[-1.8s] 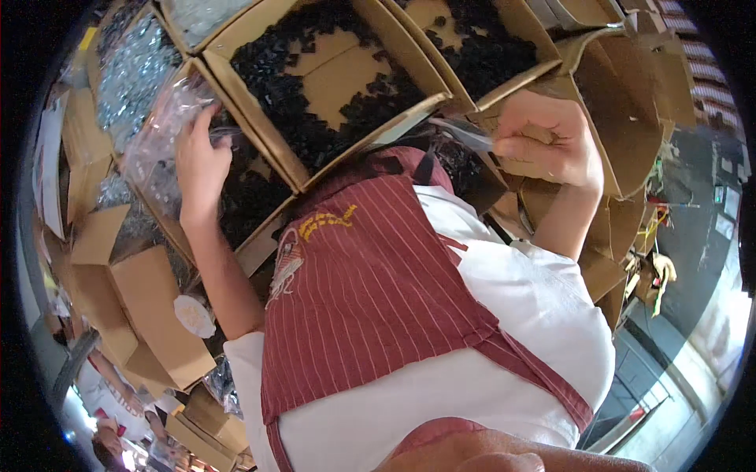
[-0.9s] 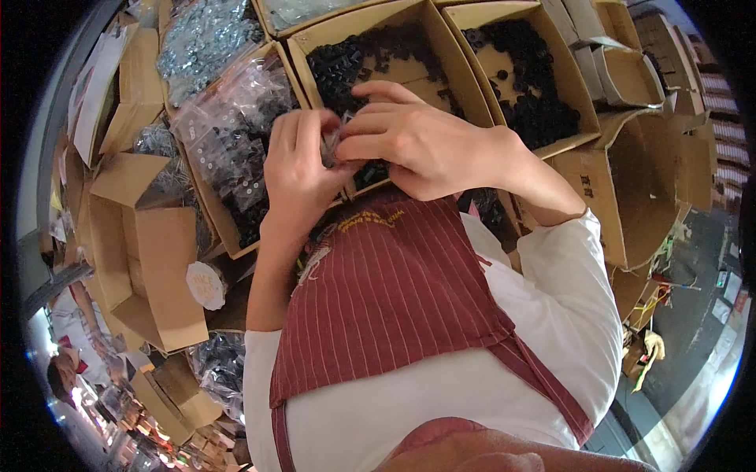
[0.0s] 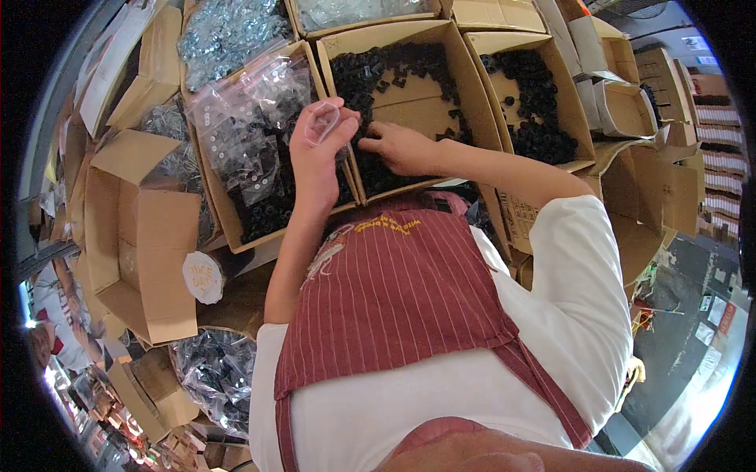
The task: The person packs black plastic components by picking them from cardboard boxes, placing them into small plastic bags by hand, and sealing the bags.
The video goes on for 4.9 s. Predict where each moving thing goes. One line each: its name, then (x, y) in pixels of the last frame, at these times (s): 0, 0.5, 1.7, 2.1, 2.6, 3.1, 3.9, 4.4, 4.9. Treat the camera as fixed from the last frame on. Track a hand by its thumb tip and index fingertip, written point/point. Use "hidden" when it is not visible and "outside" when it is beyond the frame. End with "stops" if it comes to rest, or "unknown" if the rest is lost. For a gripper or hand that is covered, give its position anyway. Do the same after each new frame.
small clear zip bag: (323, 124) (313, 131) (365, 117) (320, 127) (319, 132) (319, 127) (302, 124) (318, 128) (353, 108)
handful of black plastic clips: (371, 135) (408, 101) (363, 121) hidden hidden hidden hidden hidden hidden
left hand: (350, 122)/(341, 102) (343, 127)/(332, 108) (392, 118)/(382, 95) (344, 117)/(332, 102) (341, 123)/(329, 107) (343, 122)/(330, 104) (316, 114)/(308, 97) (282, 101)/(295, 72) (383, 120)/(379, 98)
right hand: (382, 168)/(359, 146) (419, 90)/(388, 86) (433, 57)/(407, 49) (403, 115)/(392, 85) (409, 132)/(386, 118) (402, 103)/(399, 93) (407, 82)/(406, 74) (412, 85)/(409, 82) (397, 86)/(378, 64)

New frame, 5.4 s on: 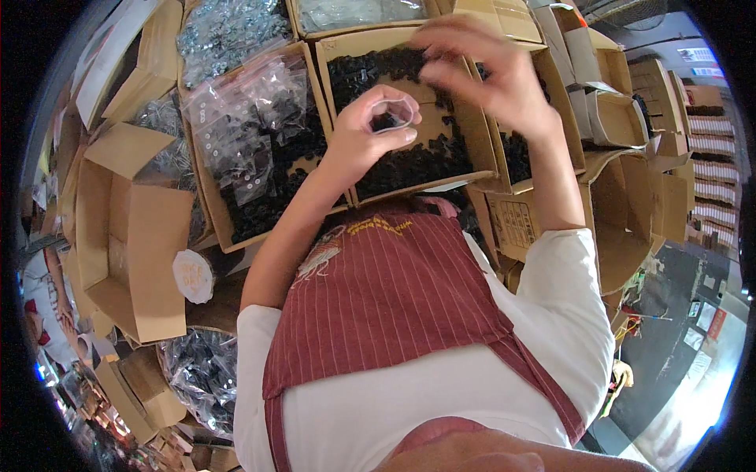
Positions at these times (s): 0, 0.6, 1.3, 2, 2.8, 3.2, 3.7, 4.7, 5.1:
small clear zip bag: (391, 116) (381, 128) (382, 145) (381, 141) (385, 144) (383, 144) (381, 140) stops
handful of black plastic rings: hidden hidden (524, 116) (533, 108) (543, 99) (538, 95) (532, 90) (501, 82) (503, 82)
left hand: (416, 136)/(415, 105) (377, 100)/(379, 87) (385, 122)/(391, 108) (397, 127)/(398, 116) (396, 124)/(399, 115) (393, 125)/(397, 117) stops
right hand: (434, 74)/(421, 42) (483, 120)/(486, 104) (527, 93)/(515, 88) (502, 93)/(513, 87) (549, 92)/(546, 76) (514, 86)/(503, 94) (532, 72)/(523, 75) (494, 88)/(504, 78) (485, 90)/(495, 83)

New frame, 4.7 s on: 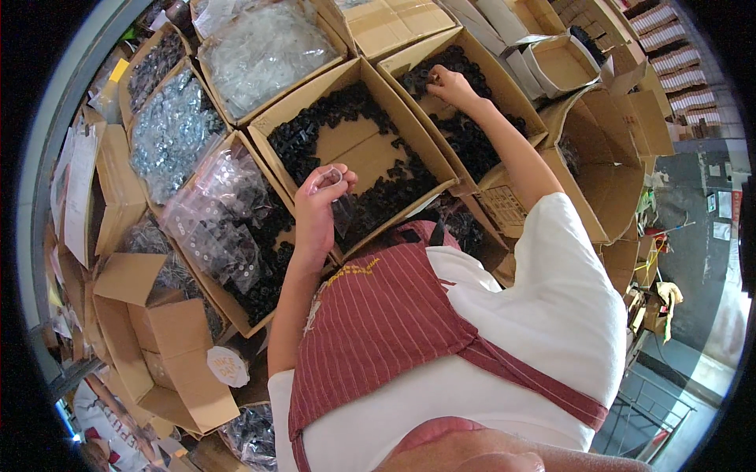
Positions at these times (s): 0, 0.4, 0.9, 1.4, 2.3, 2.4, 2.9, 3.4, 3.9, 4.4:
small clear zip bag: (334, 194) (332, 193) (334, 191) (334, 187) (363, 179) (362, 180) (355, 177) (340, 193) (329, 194) (329, 233)
handful of black plastic rings: (432, 79) (433, 79) (434, 80) (435, 80) (388, 168) (378, 158) (338, 170) hidden hidden hidden
left hand: (342, 180)/(344, 170) (340, 182)/(342, 168) (346, 186)/(347, 174) (350, 184)/(349, 173) (382, 185)/(374, 159) (384, 188)/(377, 164) (377, 183)/(366, 160) (362, 196)/(347, 162) (304, 185)/(302, 172) (313, 214)/(310, 217)
right hand: (428, 88)/(433, 73) (421, 94)/(428, 81) (420, 89)/(415, 72) (428, 70)/(421, 68) (361, 161)/(343, 166) (349, 142)/(339, 165) (327, 109)/(311, 154) (365, 178)/(350, 178) (346, 171)/(343, 157) (338, 210)/(331, 203)

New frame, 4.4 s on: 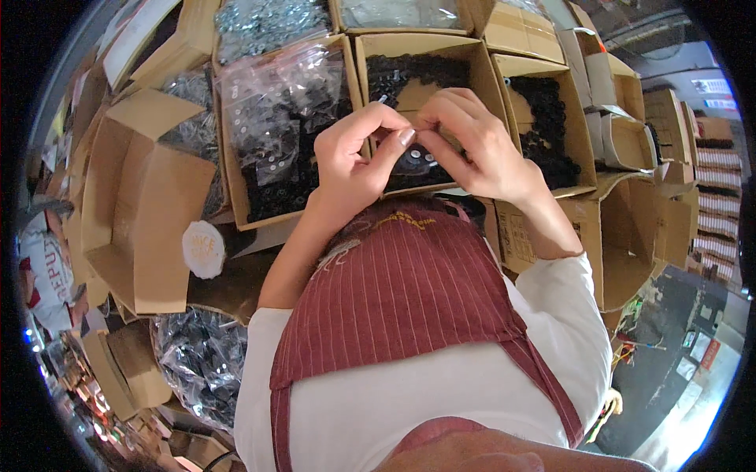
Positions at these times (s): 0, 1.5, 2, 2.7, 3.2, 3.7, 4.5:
small clear zip bag: hidden (351, 165) (350, 136) (375, 96) (393, 108) (363, 111) (384, 125)
left hand: (407, 128)/(402, 130) (355, 159)/(341, 140) (376, 145)/(361, 126) (396, 104)/(381, 85) (408, 105)/(400, 93) (389, 106)/(381, 89) (408, 129)/(406, 105)
right hand: (432, 138)/(433, 126) (388, 159)/(373, 148) (407, 77)/(400, 61) (404, 132)/(390, 106) (399, 150)/(381, 119) (447, 95)/(425, 97) (457, 102)/(434, 91)

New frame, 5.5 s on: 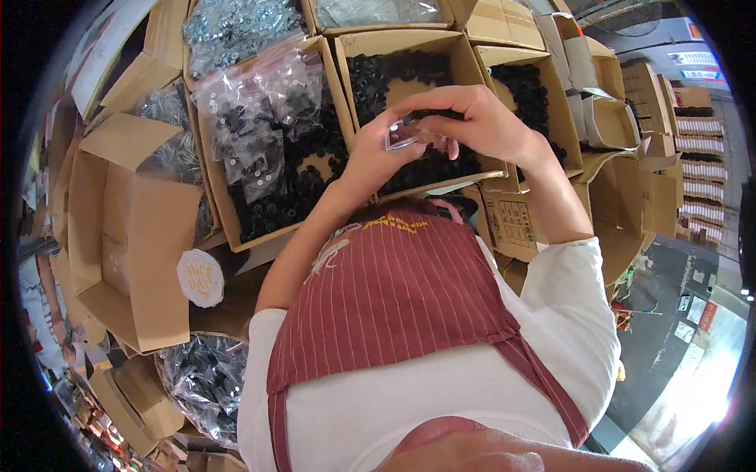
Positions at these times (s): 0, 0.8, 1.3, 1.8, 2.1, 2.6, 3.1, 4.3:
small clear zip bag: (403, 135) (374, 130) (363, 131) (376, 132) (386, 132) (369, 131) (384, 130) (371, 121)
handful of black plastic clips: (421, 118) (441, 81) (443, 86) (445, 92) (439, 101) (422, 101) (399, 113) (410, 82)
left hand: (428, 146)/(419, 113) (364, 102)/(381, 88) (336, 95)/(359, 88) (391, 124)/(394, 104) (414, 144)/(409, 118) (367, 108)/(378, 94) (410, 142)/(405, 118) (397, 130)/(390, 104)
right hand: (426, 129)/(403, 113) (442, 66)/(418, 59) (421, 137)/(417, 129) (429, 101)/(430, 90) (412, 116)/(404, 109) (420, 85)/(397, 85) (409, 110)/(389, 109) (409, 95)/(399, 85)

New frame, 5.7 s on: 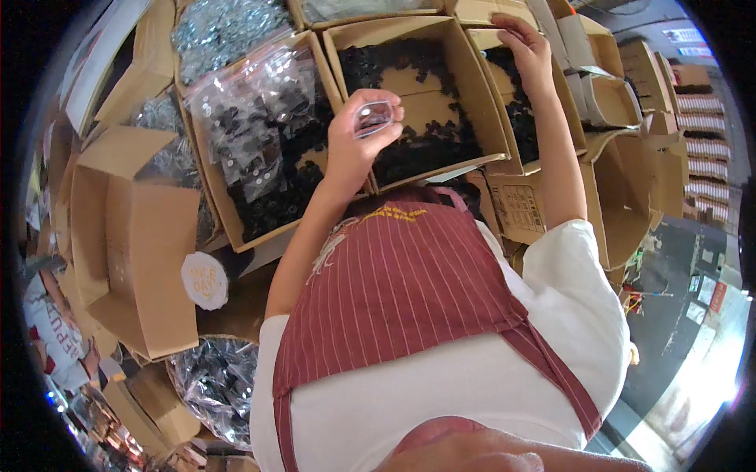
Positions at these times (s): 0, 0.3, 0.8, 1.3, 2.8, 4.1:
right hand: (502, 33)/(494, 19) (486, 115)/(491, 93) (530, 80)/(518, 82) (534, 80)/(515, 76) (539, 37)/(526, 34) (489, 81)/(496, 77)

